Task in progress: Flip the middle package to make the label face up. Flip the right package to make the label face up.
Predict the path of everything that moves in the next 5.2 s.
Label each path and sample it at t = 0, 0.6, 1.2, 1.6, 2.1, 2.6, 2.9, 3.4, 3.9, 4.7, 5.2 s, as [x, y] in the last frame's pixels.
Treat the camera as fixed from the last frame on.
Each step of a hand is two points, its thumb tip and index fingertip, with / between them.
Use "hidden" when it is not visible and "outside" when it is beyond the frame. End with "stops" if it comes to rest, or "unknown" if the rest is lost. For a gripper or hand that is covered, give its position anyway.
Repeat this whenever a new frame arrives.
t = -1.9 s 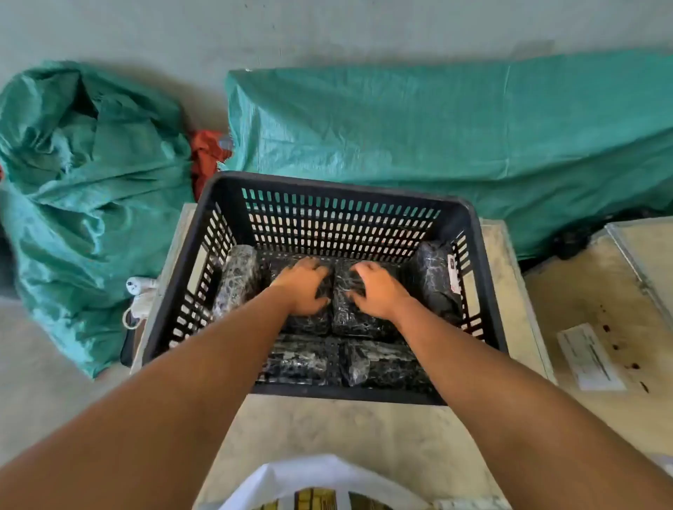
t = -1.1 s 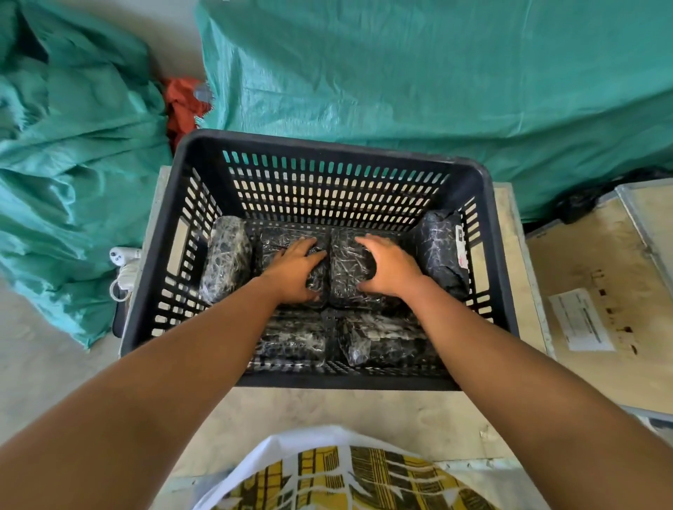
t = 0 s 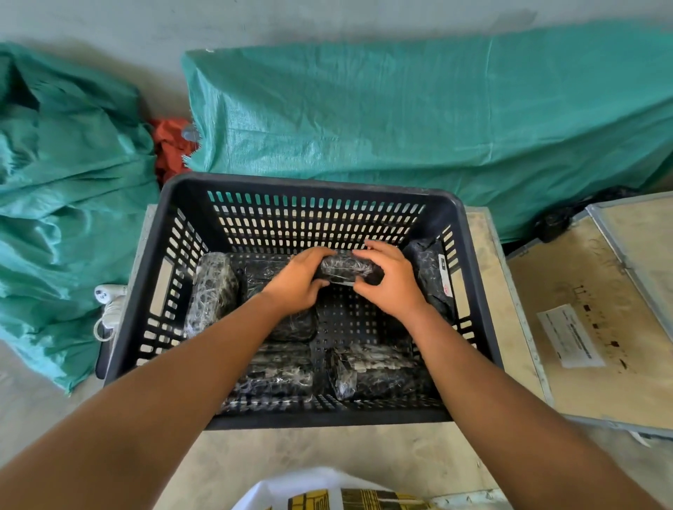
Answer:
black plastic-wrapped package with white label: [348, 269] [343, 252] [347, 283] [347, 285] [352, 289] [351, 292] [351, 292] [351, 292] [351, 292] [351, 292] hidden
dark gray mailer package with white label: [432, 278] [432, 278] [432, 278] [432, 278] [432, 278] [408, 282] [404, 284] [404, 285] [420, 258] [373, 264] [358, 271]
left hand: [324, 282]/[333, 252] [305, 218]/[323, 203] [334, 291]/[330, 242] [330, 304]/[338, 259] [336, 307]/[333, 269] [335, 309]/[333, 269] [334, 309]/[332, 271] [349, 314]/[351, 267] [397, 325]/[386, 242] [327, 249]/[341, 209] [350, 284]/[342, 238]
right hand: [357, 281]/[355, 252] [359, 257]/[372, 247] [355, 280]/[359, 265] [359, 292]/[363, 262] [353, 289]/[363, 265] [397, 295]/[419, 252] [394, 299]/[415, 260] [397, 292]/[416, 257] [425, 240]/[431, 221] [387, 292]/[417, 217] [366, 297]/[379, 243]

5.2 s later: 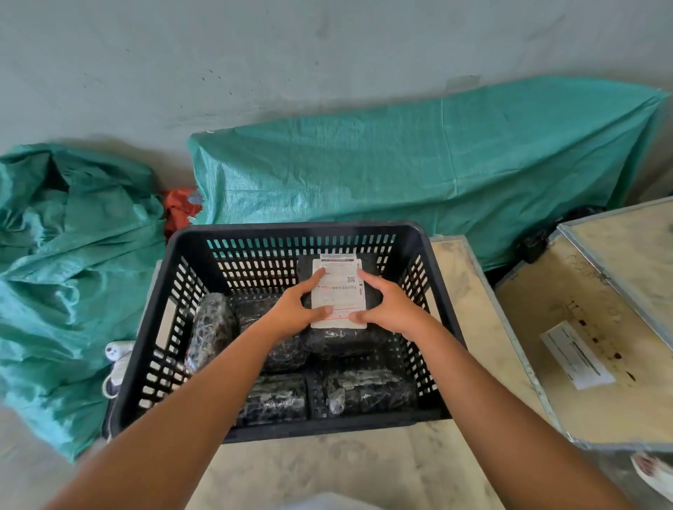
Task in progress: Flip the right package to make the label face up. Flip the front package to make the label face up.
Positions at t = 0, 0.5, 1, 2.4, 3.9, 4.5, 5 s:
dark gray mailer package with white label: [338, 295] [339, 303] [338, 303] [337, 334] stops
black plastic-wrapped package with white label: [369, 392] [369, 392] [369, 392] [367, 368] [340, 285] [342, 294] [344, 294]
left hand: [333, 309]/[324, 270] [331, 320]/[319, 280] [333, 315]/[319, 282] [349, 377]/[375, 344] [334, 312]/[319, 261] [333, 317]/[319, 262] [309, 315]/[290, 270]
right hand: [349, 320]/[357, 271] [350, 328]/[356, 280] [354, 320]/[361, 278] [397, 346]/[391, 329] [348, 290]/[361, 251] [342, 303]/[363, 260] [338, 311]/[340, 283]

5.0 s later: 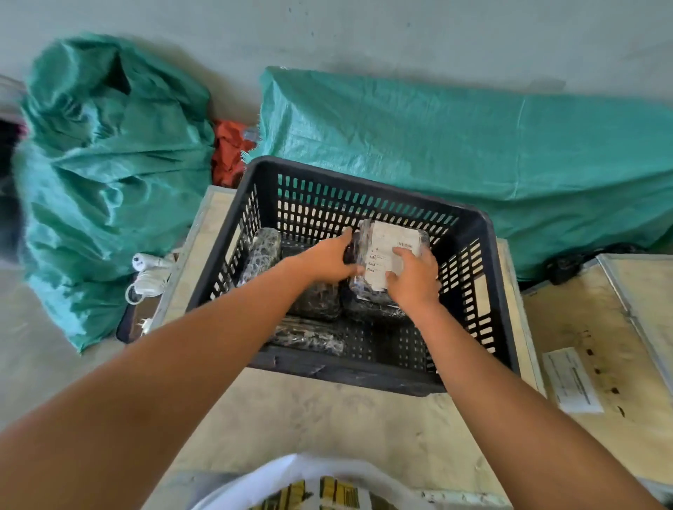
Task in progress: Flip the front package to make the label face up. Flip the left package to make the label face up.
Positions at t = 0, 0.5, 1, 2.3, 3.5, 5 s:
black plastic-wrapped package with white label: [313, 289] [305, 278] [311, 279] [322, 257] [328, 248] [311, 276]
left hand: [363, 271]/[351, 225] [242, 256]/[246, 228] [240, 257]/[250, 228] [249, 264]/[232, 217] [320, 256]/[315, 207] [292, 285]/[295, 247]
right hand: [387, 275]/[394, 250] [301, 316]/[305, 270] [312, 319]/[303, 261] [325, 235]/[338, 218] [328, 267]/[349, 222] [318, 292]/[330, 259]

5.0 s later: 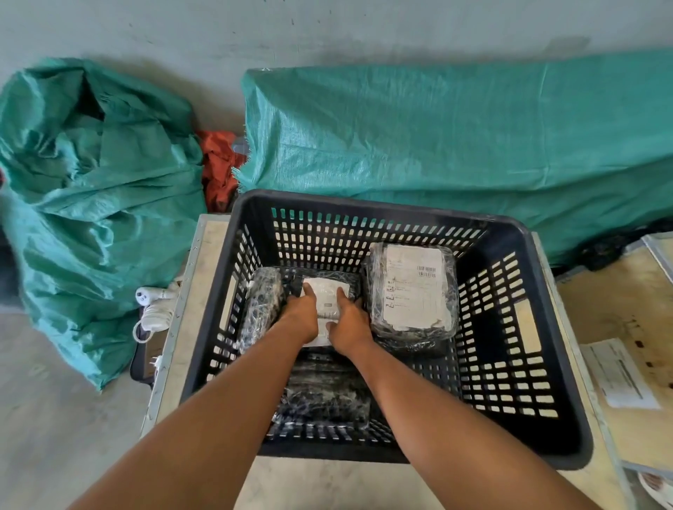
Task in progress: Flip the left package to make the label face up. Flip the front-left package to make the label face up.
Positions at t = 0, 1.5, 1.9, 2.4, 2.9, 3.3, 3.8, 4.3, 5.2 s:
black plastic-wrapped package with white label: [324, 309] [321, 342] stops
black plastic-wrapped package with white label: [260, 308] [244, 339] [252, 341] [311, 344] [406, 423] [315, 326] [314, 301] [323, 295] [332, 344]
left hand: [304, 324]/[302, 279] [226, 335]/[228, 286] [225, 335]/[227, 286] [252, 329]/[238, 270] [313, 339]/[323, 276] [290, 285]/[285, 238] [302, 290]/[307, 259] [308, 295]/[309, 262] [311, 263]/[306, 233]
right hand: [333, 326]/[342, 286] [263, 329]/[265, 301] [288, 309]/[289, 280] [361, 287]/[337, 258] [435, 228]/[423, 202] [348, 298]/[357, 226] [322, 309]/[340, 260] [333, 310]/[346, 265] [357, 275]/[361, 238]

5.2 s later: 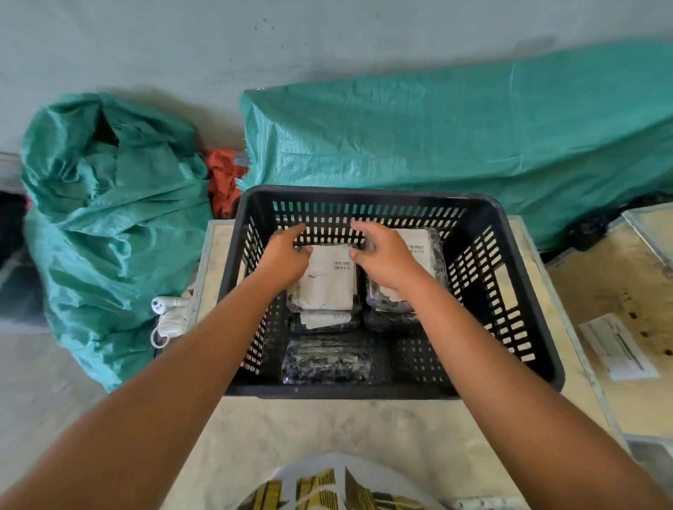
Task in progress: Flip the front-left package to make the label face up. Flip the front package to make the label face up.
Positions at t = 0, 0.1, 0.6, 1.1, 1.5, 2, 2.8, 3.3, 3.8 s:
black plastic-wrapped package with white label: [328, 361] [328, 361] [331, 357] [334, 341] [325, 336] [330, 234] [328, 246] [327, 267] [327, 266]
left hand: [310, 246]/[304, 222] [316, 257]/[315, 237] [314, 367]/[331, 341] [310, 367]/[338, 311] [321, 330]/[347, 301] [309, 182]/[311, 140] [318, 258]/[302, 216] [324, 278]/[305, 236] [322, 279]/[307, 239]
right hand: [350, 251]/[351, 220] [349, 267]/[348, 243] [360, 377]/[344, 367] [357, 333]/[345, 328] [362, 318]/[355, 308] [365, 244]/[366, 199] [339, 247]/[349, 212] [333, 267]/[350, 237] [334, 269]/[349, 239]

